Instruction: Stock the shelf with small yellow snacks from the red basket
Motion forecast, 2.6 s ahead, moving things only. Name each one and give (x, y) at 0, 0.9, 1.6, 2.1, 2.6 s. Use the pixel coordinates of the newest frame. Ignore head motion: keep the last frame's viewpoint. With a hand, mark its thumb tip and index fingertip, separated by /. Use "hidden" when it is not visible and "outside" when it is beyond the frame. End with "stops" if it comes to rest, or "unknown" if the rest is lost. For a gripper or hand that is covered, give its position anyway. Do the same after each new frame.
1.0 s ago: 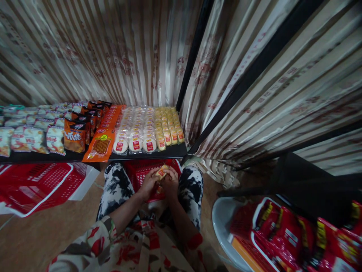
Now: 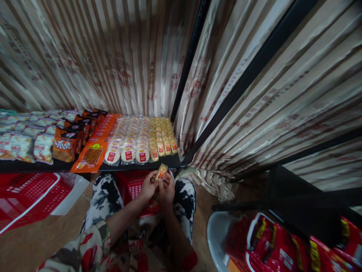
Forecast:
small yellow snack packet: (162, 172) (164, 159) (163, 154) stops
left hand: (160, 181)/(160, 172) (157, 172)/(162, 163) stops
right hand: (161, 179)/(165, 174) (163, 165)/(167, 160) (162, 158)/(165, 154) stops

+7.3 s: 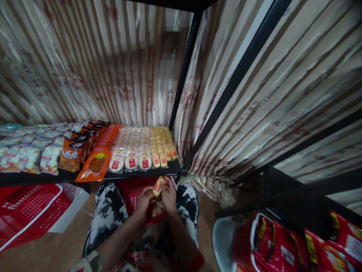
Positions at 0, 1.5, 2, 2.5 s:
small yellow snack packet: (159, 185) (172, 157) stops
left hand: (156, 194)/(154, 189) (165, 174)/(170, 168) stops
right hand: (162, 184)/(163, 177) (173, 161)/(176, 154) (171, 160)/(172, 157) (170, 163)/(171, 157)

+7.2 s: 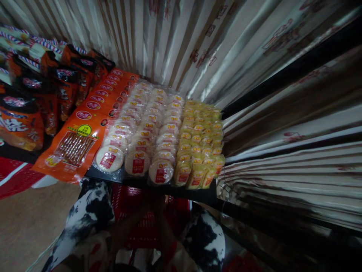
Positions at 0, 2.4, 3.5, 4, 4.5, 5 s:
small yellow snack packet: hidden (154, 219) (178, 231) (188, 224) (194, 227) (199, 237)

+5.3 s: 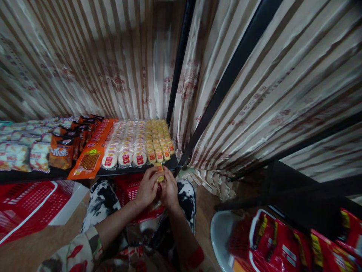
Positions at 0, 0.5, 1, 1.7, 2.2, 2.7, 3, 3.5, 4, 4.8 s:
small yellow snack packet: (159, 172) (161, 166) (165, 171) (158, 166) (165, 164) (169, 160) (170, 154) (174, 153) stops
left hand: (154, 183)/(164, 174) (158, 184)/(167, 175) (156, 178)/(163, 171) (159, 173)/(158, 167) (162, 167)/(162, 162) (166, 156)/(166, 155) (168, 154)/(166, 151) (173, 151)/(172, 151) (175, 149)/(172, 147) (173, 148)/(170, 145)
right hand: (166, 171)/(163, 166) (165, 169)/(164, 163) (164, 171)/(166, 167) (160, 168)/(164, 161) (167, 167)/(168, 161) (169, 164)/(173, 155) (167, 166)/(171, 155) (167, 168)/(172, 156) (168, 166)/(174, 153) (167, 163)/(171, 153)

